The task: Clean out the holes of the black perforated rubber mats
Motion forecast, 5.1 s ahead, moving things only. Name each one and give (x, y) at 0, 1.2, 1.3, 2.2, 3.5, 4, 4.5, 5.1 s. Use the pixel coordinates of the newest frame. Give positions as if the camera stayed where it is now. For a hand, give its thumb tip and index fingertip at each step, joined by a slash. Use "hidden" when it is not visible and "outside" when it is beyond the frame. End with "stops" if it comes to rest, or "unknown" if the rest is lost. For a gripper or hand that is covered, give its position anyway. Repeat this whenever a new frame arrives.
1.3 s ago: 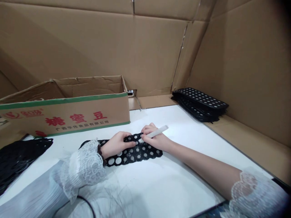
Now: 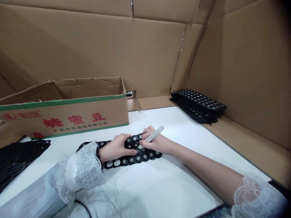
black perforated rubber mat: (127, 155) (125, 152) (126, 152) (126, 154) (125, 151) (125, 151) (123, 151) (126, 146)
white pen-like tool: (152, 137) (153, 136) (153, 136) (155, 134) (151, 134) (152, 137) (150, 147) (156, 133)
left hand: (137, 151)/(133, 142) (133, 143)/(134, 143) (134, 143)/(135, 142) (135, 147)/(136, 146) (135, 143)/(135, 141) (134, 151)/(132, 151) (134, 148)/(134, 149) (132, 145)/(127, 136)
right hand: (141, 142)/(148, 146) (141, 142)/(147, 147) (141, 141)/(147, 146) (141, 136)/(146, 144) (140, 137)/(144, 145) (140, 140)/(145, 149) (138, 139)/(138, 145) (143, 133)/(146, 142)

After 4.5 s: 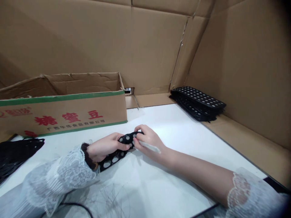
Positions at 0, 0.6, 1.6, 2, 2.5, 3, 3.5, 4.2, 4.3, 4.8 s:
black perforated rubber mat: (121, 150) (123, 145) (123, 151) stops
white pen-like tool: (149, 147) (155, 131) (156, 130) (156, 132) (149, 138) (156, 130) (150, 141) (155, 130) stops
left hand: (132, 148)/(132, 148) (130, 144)/(125, 135) (136, 135)/(136, 137) (136, 136)/(137, 138) (135, 136)/(135, 138) (136, 135)/(136, 135) (137, 135)/(138, 137) (137, 137)/(136, 135) (137, 140)/(137, 136) (137, 141)/(136, 141)
right hand: (136, 138)/(136, 144) (141, 132)/(145, 141) (144, 128)/(149, 135) (143, 129)/(146, 137) (139, 131)/(141, 136) (142, 129)/(148, 136) (139, 133)/(141, 135) (143, 133)/(148, 137) stops

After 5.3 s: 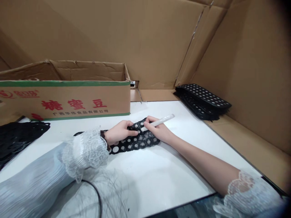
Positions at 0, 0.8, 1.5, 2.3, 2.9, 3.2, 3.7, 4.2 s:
white pen-like tool: (159, 122) (158, 130) (158, 123) (158, 123) (159, 124) (157, 129) (157, 124) (155, 123)
left hand: (140, 132)/(138, 132) (139, 132)/(137, 132) (139, 132)/(139, 130) (141, 135)/(140, 134) (140, 134)/(141, 133) (139, 133)/(140, 132) (136, 130)/(138, 125) (136, 136)/(137, 134)
right hand: (145, 123)/(149, 127) (143, 126)/(149, 135) (145, 127)/(151, 136) (144, 127)/(150, 136) (144, 126)/(152, 133) (142, 127)/(149, 134) stops

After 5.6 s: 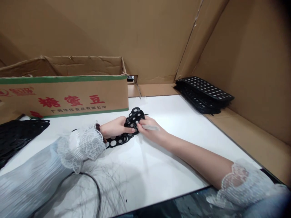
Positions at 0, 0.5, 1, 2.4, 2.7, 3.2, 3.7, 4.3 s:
black perforated rubber mat: (122, 136) (121, 133) (121, 129) (116, 135) (112, 135) stops
white pen-like tool: (150, 128) (149, 123) (154, 119) (156, 118) (155, 119) stops
left hand: (136, 131)/(136, 130) (134, 130)/(131, 129) (125, 121)/(117, 123) (128, 125)/(132, 122) (92, 127)/(98, 121) (90, 122)/(94, 119) (128, 124)/(133, 123) (128, 126)/(135, 126)
right hand: (138, 124)/(143, 131) (139, 121)/(144, 128) (144, 123)/(149, 131) (144, 117)/(148, 127) (143, 119)/(147, 127) (143, 120)/(149, 127) (144, 118)/(148, 127) (144, 117)/(147, 127)

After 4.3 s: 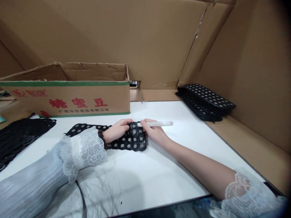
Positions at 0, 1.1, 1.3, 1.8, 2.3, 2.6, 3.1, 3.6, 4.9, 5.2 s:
white pen-like tool: (156, 124) (154, 124) (155, 123) (154, 121) (155, 121) (154, 120) (154, 122) (144, 127) (154, 120) (155, 119)
left hand: (129, 129)/(135, 129) (135, 126)/(134, 128) (135, 126)/(136, 128) (135, 125)/(135, 129) (134, 125)/(134, 129) (133, 125)/(134, 128) (134, 125)/(134, 129) (133, 126)/(132, 129) (134, 124)/(133, 128) (137, 132)/(137, 130)
right hand: (143, 121)/(146, 130) (142, 123)/(143, 128) (142, 121)/(144, 126) (143, 120)/(144, 125) (143, 121)/(145, 129) (143, 119)/(145, 129) (143, 120)/(142, 128) (137, 123)/(135, 121) (142, 121)/(140, 127) (143, 121)/(139, 125)

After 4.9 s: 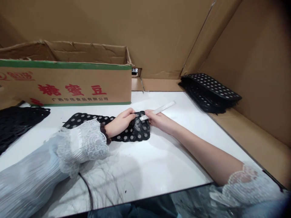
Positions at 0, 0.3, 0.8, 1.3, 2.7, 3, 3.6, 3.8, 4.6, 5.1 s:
white pen-like tool: (158, 110) (159, 110) (158, 112) (156, 122) (155, 112) (156, 113) (158, 112) stops
left hand: (136, 114)/(135, 119) (139, 123)/(139, 121) (139, 123)/(139, 124) (139, 122)/(139, 124) (139, 129)/(140, 123) (140, 125)/(137, 123) (139, 121)/(138, 116) (139, 121)/(138, 117) (138, 124)/(140, 121) (138, 123)/(139, 123)
right hand: (145, 112)/(143, 118) (146, 112)/(141, 116) (145, 114)/(141, 118) (142, 119)/(138, 114) (143, 115)/(141, 120) (143, 118)/(145, 122) (144, 114)/(149, 118) (144, 115)/(149, 118) (145, 113)/(152, 116) (146, 112)/(152, 117)

